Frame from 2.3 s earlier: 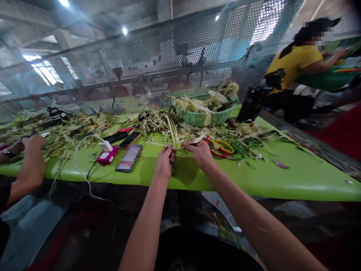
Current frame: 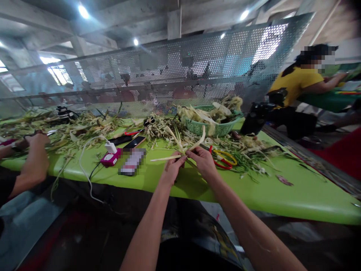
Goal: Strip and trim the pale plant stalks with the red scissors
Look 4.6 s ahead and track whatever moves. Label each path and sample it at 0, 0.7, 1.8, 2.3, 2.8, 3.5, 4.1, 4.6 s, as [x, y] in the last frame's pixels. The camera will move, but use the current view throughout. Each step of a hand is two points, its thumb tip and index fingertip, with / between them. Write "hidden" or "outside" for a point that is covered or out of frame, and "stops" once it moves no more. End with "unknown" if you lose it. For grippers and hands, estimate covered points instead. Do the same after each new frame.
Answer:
pale leafy plant stalk: [183, 154] [184, 155] [174, 155] [181, 155] [180, 155] [184, 154] [182, 155] [182, 156]
left hand: [186, 156]/[185, 160] [186, 156]/[185, 161] [178, 152]/[176, 156] [184, 157]/[181, 158] [180, 153]/[178, 158] [188, 157]/[187, 160] [182, 153]/[178, 159] [185, 156]/[183, 158]
right hand: [187, 152]/[186, 153] [186, 150]/[186, 153] [178, 165]/[174, 165] [187, 158]/[186, 156] [186, 164]/[180, 158] [189, 154]/[191, 156] [189, 155]/[188, 158] [188, 157]/[187, 158]

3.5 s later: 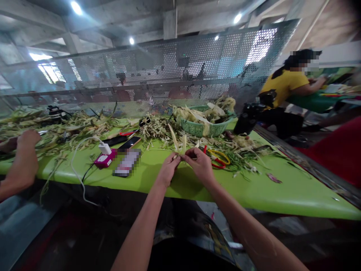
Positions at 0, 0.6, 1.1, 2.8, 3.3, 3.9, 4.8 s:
pale leafy plant stalk: [179, 154] [176, 155] [176, 156] [159, 150] [175, 153] [178, 153] [180, 156]
left hand: [182, 157]/[182, 160] [177, 153]/[173, 159] [180, 156]/[178, 158] unknown
right hand: [183, 154]/[185, 156] [184, 155]/[182, 158] [182, 157]/[181, 157] [156, 148]/[156, 145] [179, 153]/[181, 152] [183, 153]/[184, 153] [184, 154]/[185, 156]

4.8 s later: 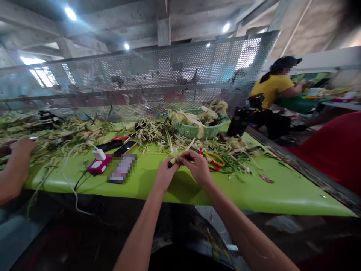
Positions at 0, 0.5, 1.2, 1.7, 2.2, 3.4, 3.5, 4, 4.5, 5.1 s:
pale leafy plant stalk: [175, 160] [175, 160] [176, 161] [176, 163] [176, 164] [171, 158] [171, 158] [172, 156] [173, 154] [177, 151]
left hand: [181, 163]/[180, 163] [179, 161]/[178, 164] [181, 164]/[180, 164] [184, 166]/[181, 166] [185, 167]/[182, 168] [174, 157]/[173, 160] [173, 156]/[172, 160] [174, 157]/[173, 158] [178, 158]/[177, 158] [177, 160]/[174, 160]
right hand: [179, 158]/[180, 159] [190, 149]/[186, 150] [181, 160]/[180, 160] [183, 161]/[178, 159] [182, 162]/[176, 156] [176, 166]/[176, 169] [177, 165]/[177, 169] [179, 159]/[179, 162] [177, 152]/[177, 155] [178, 153]/[178, 155]

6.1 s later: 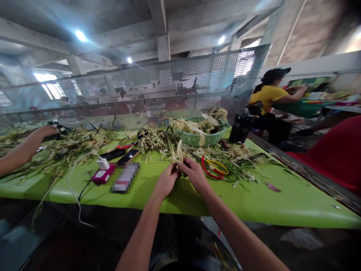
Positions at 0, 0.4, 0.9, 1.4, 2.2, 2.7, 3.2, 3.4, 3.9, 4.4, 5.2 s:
pale leafy plant stalk: [178, 161] [182, 165] [175, 165] [172, 165] [176, 167] [183, 174] [178, 167] [180, 169] [181, 170] [173, 166] [173, 169]
left hand: [180, 168]/[182, 167] [182, 172]/[185, 173] [176, 170]/[176, 166] [171, 172]/[169, 171] [174, 178]/[178, 176] [179, 181]/[189, 179] [179, 175]/[181, 171] [180, 178]/[184, 175] [180, 177]/[183, 174] [173, 166]/[174, 171] [177, 174]/[177, 177]
right hand: [178, 162]/[180, 167] [185, 156]/[184, 164] [180, 162]/[178, 164] [180, 164]/[179, 161] [179, 164]/[179, 160] [175, 163]/[176, 163] [179, 161]/[182, 169] [180, 161]/[184, 167] [181, 161]/[183, 166] [178, 169]/[180, 174] [175, 170]/[173, 167]

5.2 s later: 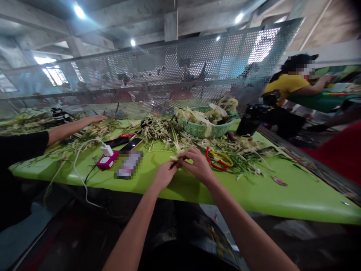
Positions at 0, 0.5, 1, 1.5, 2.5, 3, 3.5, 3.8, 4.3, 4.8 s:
pale leafy plant stalk: [177, 159] [181, 155] [177, 155] [178, 156] [176, 157] [180, 154] [180, 155] [180, 154] [172, 154] [181, 156]
left hand: [181, 163]/[181, 166] [188, 162]/[188, 162] unknown
right hand: [179, 160]/[177, 157] [185, 155]/[183, 151] [179, 162]/[181, 156] [180, 161]/[181, 154] [181, 164]/[178, 163] [182, 160]/[184, 161] [185, 160]/[185, 161] [184, 162]/[183, 161] [182, 164]/[180, 164] [186, 154]/[186, 158]

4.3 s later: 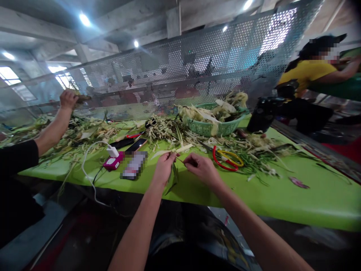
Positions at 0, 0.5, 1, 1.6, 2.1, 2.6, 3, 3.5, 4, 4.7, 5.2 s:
pale leafy plant stalk: [175, 154] [185, 157] [185, 156] [185, 162] [183, 156] [183, 158] [182, 157] [181, 156] [182, 157] [190, 168] [181, 162]
left hand: [176, 152]/[179, 155] [188, 159]/[190, 155] [185, 159]/[185, 156] [190, 164]/[192, 164] [182, 159]/[185, 158] [179, 160]/[182, 158] [172, 164]/[177, 154] [155, 145]/[174, 153] [185, 160]/[187, 158] [196, 177]/[195, 179] [184, 167]/[183, 166]
right hand: [186, 165]/[185, 164] [190, 154]/[190, 158] [192, 152]/[194, 163] [184, 158]/[185, 158] [189, 154]/[190, 156] [186, 159]/[187, 163] [187, 159]/[185, 160] [186, 160]/[184, 161] [187, 156]/[186, 158] [190, 157]/[194, 160] [190, 155]/[189, 155]

